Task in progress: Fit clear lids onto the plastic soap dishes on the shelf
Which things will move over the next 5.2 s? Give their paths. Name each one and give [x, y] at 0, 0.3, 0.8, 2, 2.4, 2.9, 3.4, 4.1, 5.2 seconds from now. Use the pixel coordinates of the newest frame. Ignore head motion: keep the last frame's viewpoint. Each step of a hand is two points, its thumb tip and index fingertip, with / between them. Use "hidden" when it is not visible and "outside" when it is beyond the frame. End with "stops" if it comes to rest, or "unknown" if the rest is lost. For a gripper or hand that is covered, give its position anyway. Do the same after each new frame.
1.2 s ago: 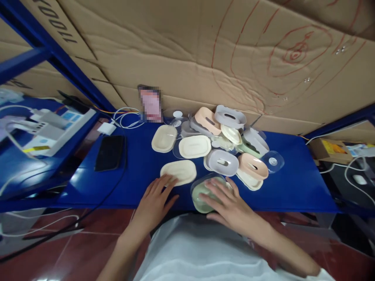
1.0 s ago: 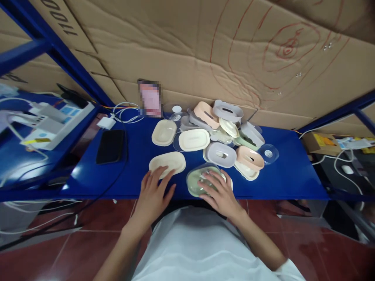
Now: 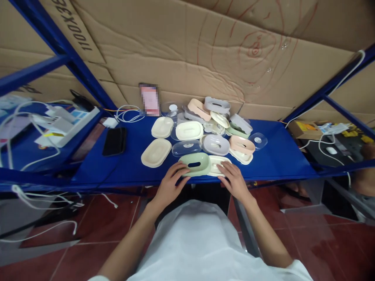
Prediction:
green slotted soap dish insert: [195, 164] [205, 163] [204, 164] [198, 161] [195, 161] [195, 162] [199, 163] [267, 130] [265, 129]
clear plastic lid: [186, 148] [186, 148] [183, 151] [197, 158] [194, 159] [195, 160] [198, 161] [268, 127] [266, 128]
cream soap dish base: [218, 165] [207, 171] [204, 172] hidden hidden hidden hidden hidden hidden
cream soap dish base: [156, 153] [156, 153] [156, 153] [156, 153] [156, 153] [156, 153] [156, 153] [177, 163] [187, 170]
lavender slotted soap dish insert: [216, 144] [216, 144] [216, 144] [216, 144] [216, 144] [216, 144] [216, 144] [216, 144] [195, 160]
left hand: [188, 177]/[191, 171] [197, 173]/[202, 169] [187, 169]/[194, 160] [193, 171]/[198, 162] [190, 170]/[190, 159] [191, 172]/[190, 158] [192, 174]/[194, 160] [173, 175]/[176, 174] [184, 174]/[188, 164]
right hand: [219, 176]/[216, 165] [210, 175]/[219, 157] [211, 175]/[208, 165] [208, 172]/[204, 159] [207, 171]/[201, 160] [206, 171]/[198, 161] [204, 176]/[201, 160] [271, 131]/[278, 128] [196, 174]/[183, 170]

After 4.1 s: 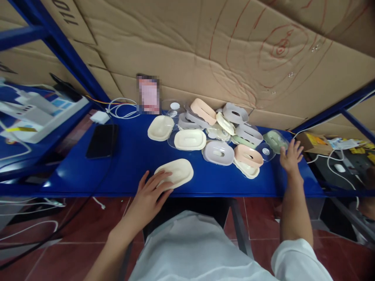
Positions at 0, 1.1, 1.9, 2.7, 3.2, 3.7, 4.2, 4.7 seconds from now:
cream soap dish base: [175, 173] [185, 183] [187, 175] [170, 174] [189, 178] hidden hidden hidden
lavender slotted soap dish insert: [219, 152] [195, 171] [186, 175] [169, 173] [188, 177] stops
clear plastic lid: [172, 140] [172, 140] [172, 140] [179, 140] [190, 169] [186, 173] stops
cream soap dish base: [190, 140] [190, 140] [190, 140] [198, 136] [192, 143] stops
left hand: [168, 189]/[172, 188] [181, 189]/[187, 178] [176, 188]/[178, 183] [157, 187]/[159, 182] [177, 190]/[181, 172] [176, 188]/[181, 177] [176, 186]/[178, 176] [177, 186]/[176, 175]
right hand: [281, 145]/[288, 142] [195, 191]/[181, 185] [205, 152]/[200, 142] [191, 150]/[190, 151] [210, 156]/[206, 151] [192, 191]/[185, 175] [191, 190]/[183, 175] [192, 188]/[185, 174]

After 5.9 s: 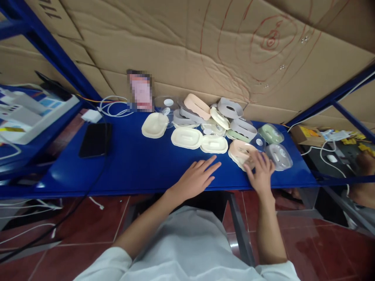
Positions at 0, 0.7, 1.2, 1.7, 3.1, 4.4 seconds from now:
peach slotted soap dish insert: [242, 151] [194, 167] [200, 166] [172, 168] [180, 166] [182, 171]
cream soap dish base: [238, 161] [210, 169] [200, 176] [174, 178] [183, 176] hidden
clear plastic lid: hidden hidden hidden hidden [179, 159] [182, 168]
cream soap dish base: [214, 144] [214, 144] [214, 144] [208, 155] [215, 157] [215, 157]
left hand: [212, 176]/[220, 164] [181, 183]/[189, 178] [191, 182]/[197, 175] [164, 183]/[167, 176] [175, 180]/[178, 162] [174, 182]/[170, 171]
right hand: [247, 163]/[252, 153] [209, 179]/[218, 159] [210, 180]/[205, 168] [216, 164]/[212, 160] [197, 165]/[200, 160] [192, 180]/[184, 169]

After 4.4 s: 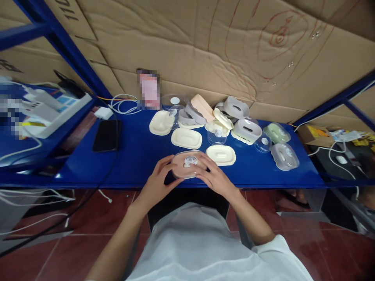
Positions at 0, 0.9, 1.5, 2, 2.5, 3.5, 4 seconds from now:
peach slotted soap dish insert: [189, 166] [189, 166] [216, 177] [280, 166] [287, 165] [298, 163] [298, 163]
clear plastic lid: [189, 163] [189, 164] [217, 174] [283, 163] [289, 162] [299, 162] [299, 162]
cream soap dish base: [221, 155] [221, 155] [221, 155] [221, 155] [221, 155] [195, 159] [196, 160]
clear plastic lid: [217, 136] [217, 136] [217, 136] [217, 136] [217, 136] [221, 145] [227, 152]
left hand: [180, 177]/[177, 167] [184, 179]/[182, 161] [206, 191]/[203, 170] [214, 186]/[218, 163] [187, 166]/[191, 152] [188, 173]/[194, 167] [186, 172]/[193, 167]
right hand: [198, 175]/[190, 165] [255, 161]/[266, 150] [229, 191]/[238, 161] [274, 179]/[302, 168] unknown

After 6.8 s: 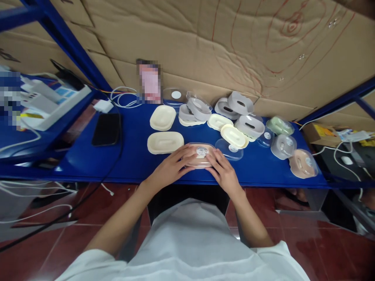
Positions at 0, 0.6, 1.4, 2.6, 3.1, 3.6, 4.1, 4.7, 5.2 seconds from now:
peach slotted soap dish insert: [199, 157] [204, 162] [291, 126] stops
clear plastic lid: [199, 154] [205, 159] [293, 125] stops
cream soap dish base: [165, 143] [165, 143] [165, 143] [179, 151] [155, 148] stops
cream soap dish base: [234, 136] [234, 136] [234, 136] [219, 140] [194, 150] [196, 159] [195, 167] [199, 161] [201, 157]
lavender slotted soap dish insert: [250, 126] [250, 126] [250, 126] [250, 126] [250, 126] [248, 124] [199, 153] [197, 154] [201, 155]
clear plastic lid: [229, 150] [229, 150] [229, 150] [229, 150] [219, 155] [241, 149] [241, 149] [241, 149] [225, 152]
left hand: [192, 168]/[200, 155] [192, 174]/[197, 160] [189, 165]/[192, 161] [171, 162]/[175, 157] [181, 169]/[190, 162] [188, 170]/[194, 163] [187, 169]/[192, 156] [156, 159]/[157, 147] [191, 168]/[196, 156]
right hand: [209, 168]/[206, 154] [209, 175]/[210, 157] [279, 133]/[301, 127] [228, 148]/[225, 145] [209, 144]/[207, 138] [245, 129]/[247, 123] [198, 170]/[190, 162] [205, 167]/[202, 152] [229, 163]/[232, 149]

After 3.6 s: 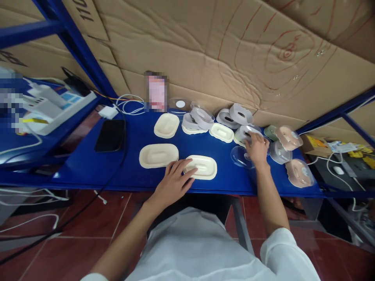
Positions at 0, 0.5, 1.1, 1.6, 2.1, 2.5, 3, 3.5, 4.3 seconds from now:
cream soap dish base: [159, 155] [159, 155] [159, 154] [158, 155] [158, 155] [158, 155] [158, 155] [159, 154] [216, 166]
cream soap dish base: [200, 167] [199, 175] [203, 170] [206, 165] hidden hidden hidden hidden hidden
lavender slotted soap dish insert: [249, 134] [203, 162] [201, 163] [206, 164] [202, 166] [203, 166] [202, 167] [225, 156] [190, 144]
clear plastic lid: [242, 158] [242, 158] [242, 158] [228, 161] [203, 162] [204, 163] [203, 163] [226, 154] [190, 141]
left hand: [191, 178]/[197, 171] [191, 177]/[196, 164] [160, 166]/[161, 155] [194, 176]/[200, 164] [193, 178]/[198, 164] [193, 178]/[198, 165] [194, 179]/[198, 166] [168, 168]/[169, 158] [161, 147]/[167, 135]
right hand: [245, 138]/[247, 133] [201, 178]/[194, 170] [208, 175]/[206, 161] [231, 171]/[234, 158] [208, 177]/[205, 163] [208, 178]/[206, 163] [209, 178]/[207, 162] [224, 169]/[227, 154] [217, 181]/[213, 172]

